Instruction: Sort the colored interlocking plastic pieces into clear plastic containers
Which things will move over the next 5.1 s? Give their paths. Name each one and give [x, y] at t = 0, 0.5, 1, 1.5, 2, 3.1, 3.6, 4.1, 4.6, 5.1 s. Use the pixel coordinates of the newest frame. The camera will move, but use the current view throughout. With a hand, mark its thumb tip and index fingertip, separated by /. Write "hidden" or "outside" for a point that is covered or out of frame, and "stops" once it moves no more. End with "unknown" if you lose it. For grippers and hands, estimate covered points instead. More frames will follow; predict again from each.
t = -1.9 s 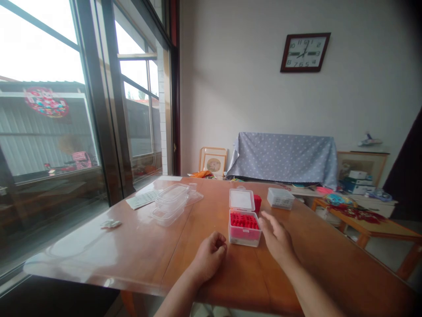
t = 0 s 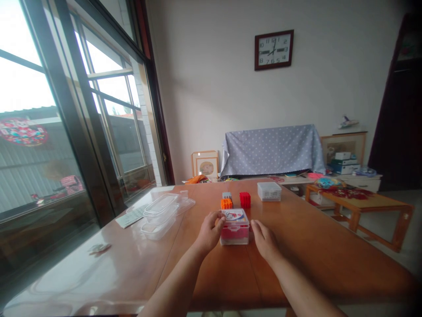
clear hinged box with pink label and red pieces: [234, 227] [234, 227] [234, 227] [235, 227] [234, 226] [235, 227] [244, 227] [259, 223] [261, 219] [273, 207]
left hand: [224, 218]/[225, 220] [227, 227]/[229, 224] [231, 236]/[228, 224] [229, 235]/[228, 224] [229, 234]/[228, 224] [220, 226]/[225, 226] [235, 238]/[236, 227] [243, 242]/[246, 231] [228, 236]/[231, 238] [230, 235]/[232, 239]
right hand: [253, 222]/[249, 229] [251, 224]/[248, 225] [242, 235]/[245, 222] [241, 234]/[245, 222] [241, 233]/[245, 222] [247, 227]/[245, 223] [260, 220]/[258, 223] [259, 222]/[265, 213] [257, 224]/[256, 212] [268, 211]/[267, 202]

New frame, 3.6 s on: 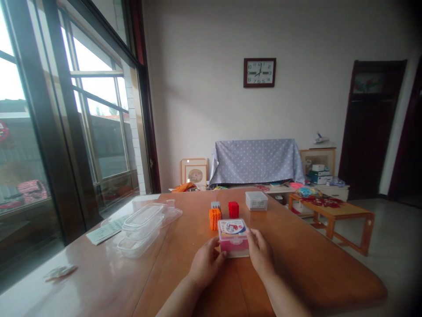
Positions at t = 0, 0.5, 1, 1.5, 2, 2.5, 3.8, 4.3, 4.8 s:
clear hinged box with pink label and red pieces: [233, 239] [247, 234] [249, 229] [261, 217] [262, 211] stops
left hand: [224, 252]/[225, 240] [232, 255]/[235, 244] [217, 250]/[219, 252] [218, 248]/[220, 253] [219, 248]/[220, 252] [220, 248]/[221, 252] [219, 248]/[220, 252] [218, 249]/[219, 252] [213, 250]/[216, 251]
right hand: [249, 231]/[246, 235] [248, 234]/[254, 224] [246, 235]/[245, 223] [256, 221]/[255, 212] [259, 219]/[259, 208] [252, 223]/[250, 214] [249, 226]/[248, 225] [232, 241]/[234, 246] [232, 244]/[234, 249]

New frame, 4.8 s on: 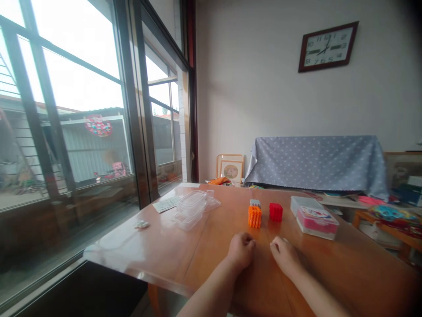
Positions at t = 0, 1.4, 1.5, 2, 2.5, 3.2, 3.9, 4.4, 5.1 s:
clear plastic lid: [192, 203] [195, 203] [195, 203] [201, 206] [205, 234] [211, 231] [211, 231] [211, 231] [211, 227]
clear plastic container: [191, 212] [191, 212] [191, 212] [191, 212] [191, 212] [196, 205] [246, 225] [260, 242] [262, 244]
left hand: [254, 243]/[256, 244] [193, 212]/[195, 209] [193, 211]/[195, 209] [199, 222]/[203, 218] [200, 245]/[202, 240] [203, 213]/[200, 217] [245, 239]/[249, 243] [251, 247]/[253, 252] [230, 239]/[228, 242]
right hand: [274, 244]/[276, 250] [274, 244]/[277, 252] [274, 244]/[277, 253] [275, 245]/[278, 254] [275, 246]/[278, 254] [275, 243]/[277, 252] [283, 233]/[279, 243] [291, 231]/[285, 237] [290, 230]/[286, 238]

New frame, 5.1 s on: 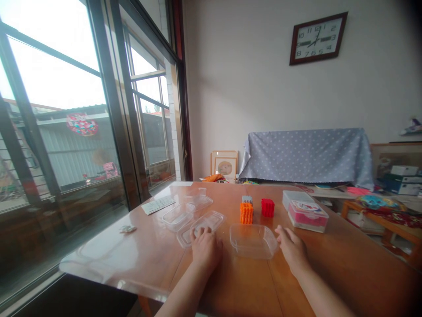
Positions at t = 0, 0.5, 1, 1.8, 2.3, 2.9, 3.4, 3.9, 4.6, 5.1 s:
clear plastic container: [253, 241] [251, 240] [267, 237] [275, 232] [275, 232] [275, 232] [272, 232] [264, 238] stops
stack of orange interlocking pieces: [246, 214] [246, 214] [246, 214] [246, 213] [246, 212] [246, 212] [242, 222] [235, 235] [234, 235] hidden
left hand: [220, 240]/[218, 243] [224, 239]/[225, 239] [232, 240]/[232, 231] unknown
right hand: [280, 226]/[276, 234] [270, 233]/[272, 231] [288, 232]/[287, 228] [295, 225]/[300, 227] unknown

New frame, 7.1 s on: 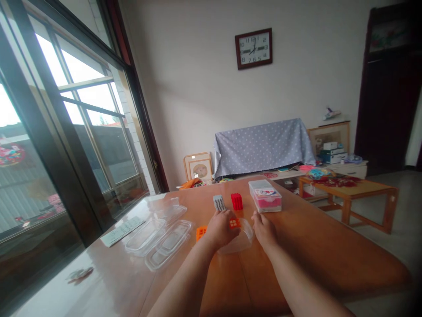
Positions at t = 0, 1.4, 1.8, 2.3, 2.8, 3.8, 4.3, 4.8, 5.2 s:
orange interlocking piece: [233, 224] [243, 234] [240, 236] [240, 236] [240, 236] [240, 236] hidden hidden hidden
orange interlocking piece: hidden hidden hidden [204, 230] [208, 224] [231, 230] [242, 233] stops
left hand: [237, 230]/[236, 221] [240, 227]/[241, 232] [209, 224]/[211, 216] [203, 236]/[207, 223] [209, 231]/[211, 221] [233, 232]/[235, 228] [236, 234]/[240, 234] [237, 237]/[239, 235] [231, 231]/[235, 228]
right hand: [256, 212]/[252, 219] [253, 213]/[251, 222] [254, 214]/[250, 221] [253, 214]/[250, 222] [252, 214]/[251, 223] [253, 216]/[252, 224] [251, 218]/[250, 224] [249, 221]/[247, 221] [246, 220]/[246, 217]

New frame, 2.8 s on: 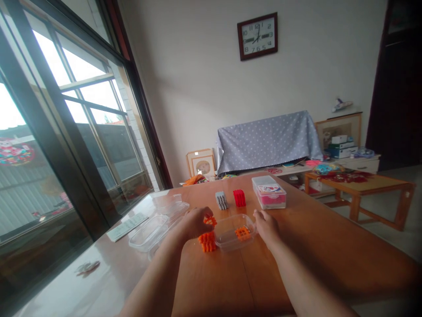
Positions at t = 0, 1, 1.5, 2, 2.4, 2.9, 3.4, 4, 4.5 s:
orange interlocking piece: [210, 221] [233, 227] [244, 230] stops
orange interlocking piece: hidden hidden hidden hidden hidden hidden [204, 230] [204, 228] [234, 223]
left hand: [210, 228]/[213, 218] [235, 230]/[238, 225] [238, 232]/[242, 232] [239, 235]/[241, 233] [233, 228]/[237, 225] [210, 219]/[213, 216] [200, 240]/[205, 224] [200, 236]/[204, 222] [234, 233]/[236, 219]
right hand: [255, 211]/[254, 220] [255, 213]/[255, 221] [254, 215]/[253, 221] [252, 218]/[250, 218] [248, 218]/[249, 214] [253, 216]/[252, 219] [256, 213]/[255, 217] stops

